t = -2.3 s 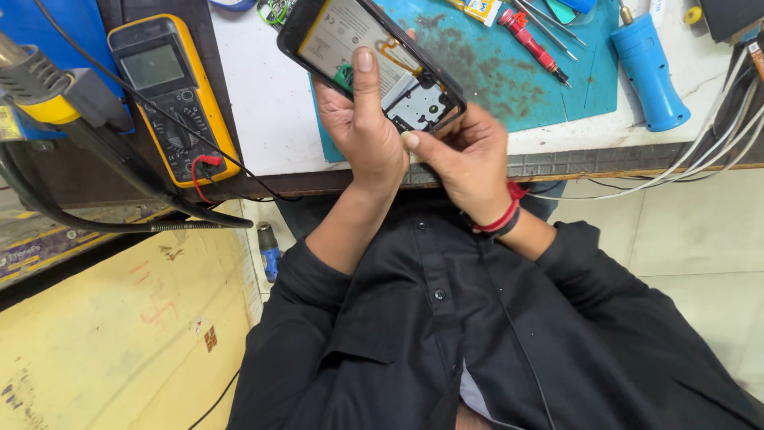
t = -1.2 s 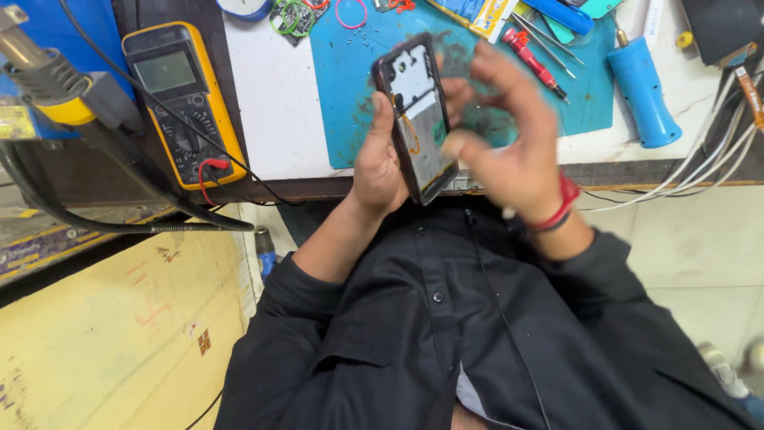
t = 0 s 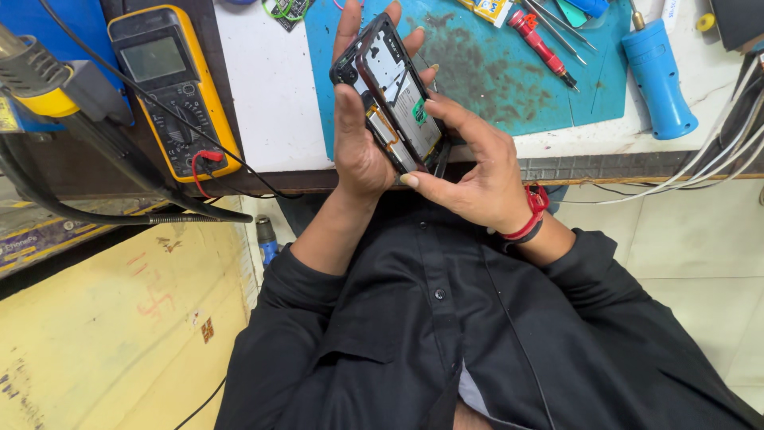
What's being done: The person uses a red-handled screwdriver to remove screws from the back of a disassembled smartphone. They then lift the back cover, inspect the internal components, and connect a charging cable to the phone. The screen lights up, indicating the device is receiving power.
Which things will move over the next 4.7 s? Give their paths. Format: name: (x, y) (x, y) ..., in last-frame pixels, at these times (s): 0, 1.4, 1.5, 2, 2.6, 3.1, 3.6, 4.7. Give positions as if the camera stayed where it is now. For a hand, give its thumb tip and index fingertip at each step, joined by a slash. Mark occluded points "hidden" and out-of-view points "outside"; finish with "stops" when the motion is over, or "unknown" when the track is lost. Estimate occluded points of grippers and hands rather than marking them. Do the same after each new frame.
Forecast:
opened smartphone: (389, 100) (388, 100) (381, 102) (366, 109) (366, 104) (361, 104) (364, 103) (378, 113)
black phone back frame: (402, 96) (421, 67) (429, 62) (437, 33) (452, 42) stops
silver motherboard cover plate: (383, 60) (364, 58) (355, 62) (333, 68) (334, 56) (361, 51) (416, 11) (421, 20)
left hand: (342, 95)/(356, 20) (339, 55)/(351, 26) (331, 62)/(343, 27) (299, 67)/(323, 23) (304, 46)/outside (266, 39)/outside (240, 49)/(342, 1) (309, 56)/(368, 42)
right hand: (410, 181)/(430, 103) (420, 142)/(447, 73) (428, 125)/(458, 55) (414, 71)/(416, 43) (362, 79)/(353, 21) (402, 48)/(400, 34) (421, 19)/(428, 10) (396, 91)/(399, 89)

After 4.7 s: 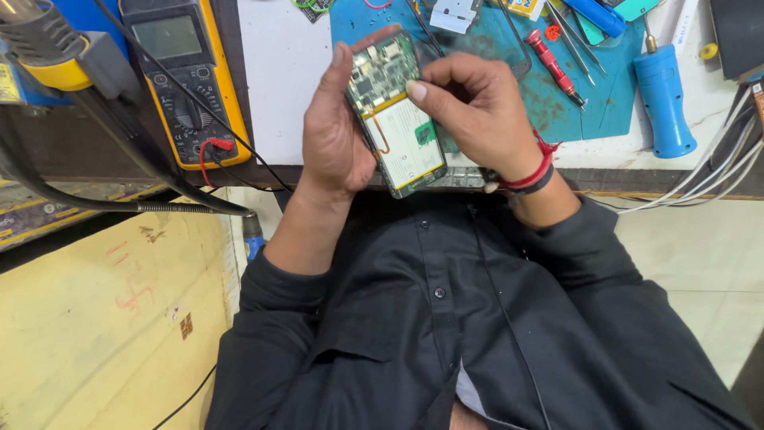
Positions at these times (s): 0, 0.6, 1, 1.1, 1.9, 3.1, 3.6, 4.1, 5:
opened smartphone: (395, 112) (437, 163) (445, 171) (441, 168) (445, 156) (453, 172) (449, 183) (445, 175) (442, 170)
left hand: (333, 49)/(392, 41) (436, 180)/(439, 147) (442, 188)/(442, 156) (444, 184)/(447, 151) (452, 158)/(458, 124) (455, 176)/(463, 139) (455, 185)/(464, 143) (449, 181)/(457, 141) (447, 176)/(457, 145)
right hand: (414, 92)/(416, 90) (466, 164)/(480, 134) (474, 162)/(488, 137) (472, 153)/(486, 131) (448, 141)/(511, 80) (472, 235)/(457, 150) (470, 225)/(454, 157) (465, 184)/(477, 153) (466, 161)/(481, 152)

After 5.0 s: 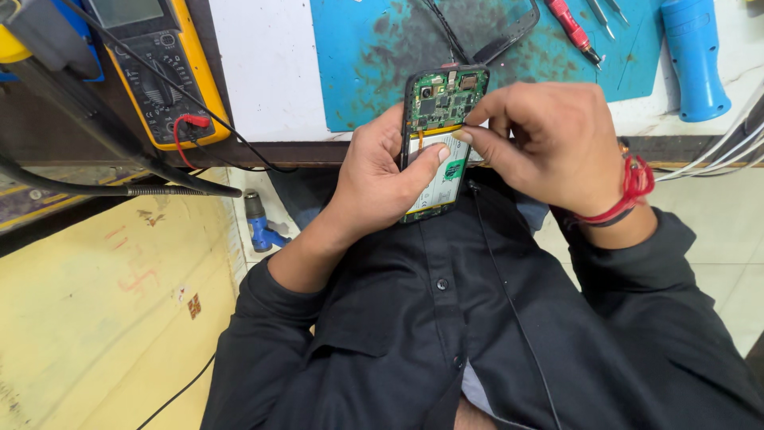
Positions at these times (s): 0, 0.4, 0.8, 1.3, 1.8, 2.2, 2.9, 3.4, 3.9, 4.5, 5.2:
opened smartphone: (439, 143) (432, 127) (420, 101) (425, 103) (431, 107) (425, 101) (439, 105) (419, 87) (438, 126) (441, 130) (424, 120)
left hand: (445, 149)/(455, 114) (436, 127)/(443, 96) (416, 89)/(422, 70) (427, 95)/(432, 73) (432, 104)/(439, 82) (431, 103)/(436, 76) (446, 107)/(445, 74) (425, 85)/(423, 61) (444, 127)/(445, 98) (451, 129)/(452, 94) (427, 116)/(432, 86)
right hand: (465, 132)/(482, 121) (472, 112)/(496, 108) (444, 183)/(473, 168) (450, 186)/(461, 189) (451, 194)/(469, 192) (504, 80)/(497, 42) (463, 64)/(462, 58) (476, 105)/(463, 85) (487, 84)/(498, 64) (465, 58)/(449, 34) outside

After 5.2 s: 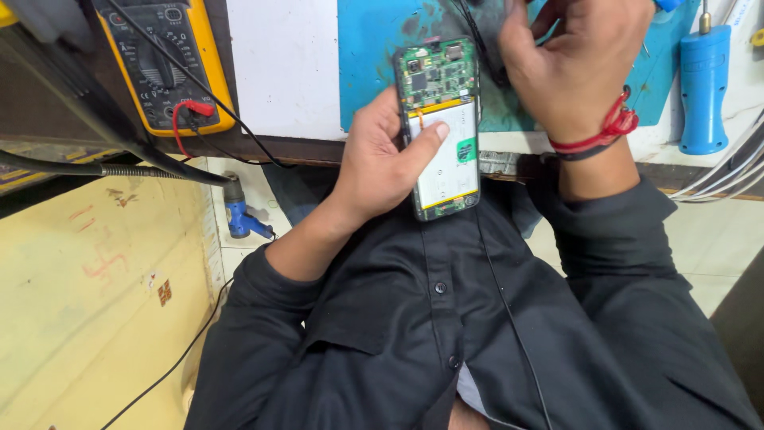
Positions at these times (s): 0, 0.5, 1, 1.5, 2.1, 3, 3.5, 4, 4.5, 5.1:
opened smartphone: (439, 129) (422, 88) (409, 86) (403, 90) (412, 140) (377, 106) (380, 100) (379, 105) (385, 106) (421, 134)
white charging cable: hidden hidden (609, 211) (581, 221) (566, 215) (526, 121) (472, 170) (476, 168) (477, 171) (610, 225)
left hand: (443, 125)/(452, 95) (424, 133)/(421, 73) (414, 151)/(441, 40) (378, 137)/(426, 43) (380, 204)/(465, 104) (381, 175)/(413, 46) (391, 165)/(408, 40) (393, 172)/(407, 52) (406, 178)/(415, 60) (430, 203)/(436, 96)
right hand: outside/(538, 10) (481, 118)/(464, 103) (496, 200)/(483, 188) (489, 196)/(496, 195) (476, 198)/(465, 184) (534, 133)/(525, 116) (480, 177)/(480, 161) (479, 175)/(484, 160) (475, 174)/(485, 161) (457, 224)/(477, 143)

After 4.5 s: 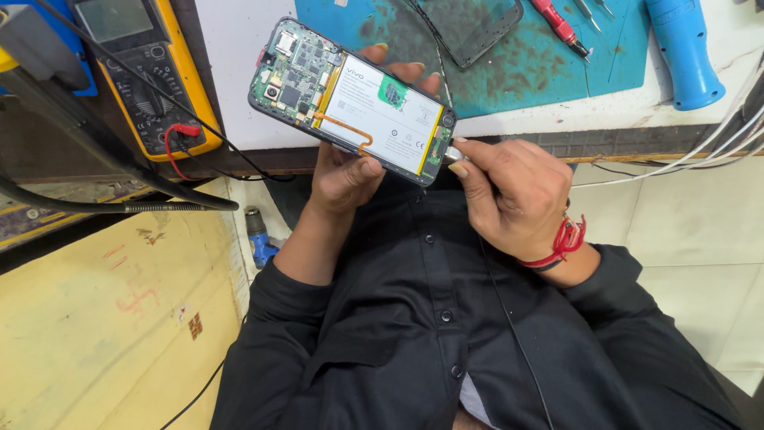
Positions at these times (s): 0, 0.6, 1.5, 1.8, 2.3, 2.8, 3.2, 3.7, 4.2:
opened smartphone: (353, 103) (392, 124) (406, 121) (400, 126) (485, 66) (453, 59) stops
white charging cable: (455, 154) (593, 184) (592, 191) (595, 194) (495, 185) (503, 165) stops
left hand: (381, 168)/(379, 58) (414, 193)/(408, 90) (435, 203)/(433, 140) (435, 203)/(434, 141) (431, 96)/(431, 48) (414, 32)/(422, 33) (422, 37)/(428, 44) (421, 41)/(428, 41) (420, 39)/(424, 46)
right hand: (455, 159)/(461, 143) (441, 209)/(437, 119) (427, 196)/(410, 122) (429, 200)/(408, 125) (508, 152)/(495, 52) (519, 94)/(441, 37) (517, 97)/(442, 47) (515, 99)/(441, 48) (521, 95)/(438, 43)

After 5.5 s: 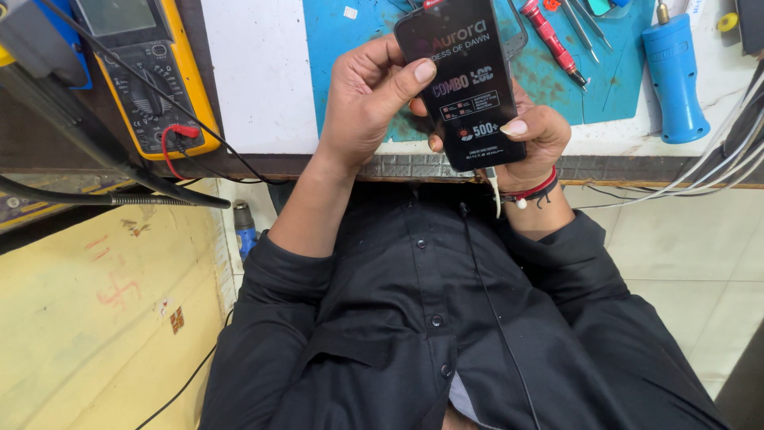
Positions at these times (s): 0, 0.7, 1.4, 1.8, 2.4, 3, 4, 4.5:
left hand: (426, 67)/(435, 61) (421, 70)/(432, 61) (423, 63)/(438, 62) (421, 65)/(436, 61) (421, 64)/(436, 59) (422, 63)/(435, 62) (422, 65)/(436, 54) (411, 44)/(412, 4)
right hand: (515, 126)/(452, 75) (513, 128)/(459, 63) (522, 118)/(449, 66) (524, 116)/(450, 66) (524, 115)/(450, 64) (524, 114)/(450, 64) (522, 119)/(449, 65) (529, 100)/(454, 61)

